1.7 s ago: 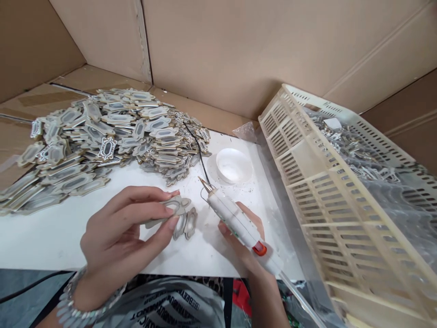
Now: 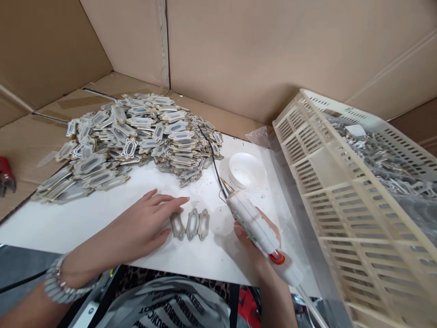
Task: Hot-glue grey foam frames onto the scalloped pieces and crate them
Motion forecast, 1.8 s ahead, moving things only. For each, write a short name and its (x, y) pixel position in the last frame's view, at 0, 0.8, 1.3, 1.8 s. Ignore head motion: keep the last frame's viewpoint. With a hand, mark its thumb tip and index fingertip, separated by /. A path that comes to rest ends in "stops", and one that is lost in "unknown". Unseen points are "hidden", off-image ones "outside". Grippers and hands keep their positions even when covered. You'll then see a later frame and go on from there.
white hot glue gun: (256, 226) (236, 246) (229, 240) (229, 239)
scalloped piece with grey frame: (178, 223) (178, 200) stops
left hand: (166, 222)/(188, 202) (171, 206)/(175, 206) (175, 204)/(181, 205) (170, 207)/(179, 209)
right hand: (235, 226)/(234, 231) (227, 236)/(221, 243) (226, 235)/(219, 239) (227, 232)/(219, 239)

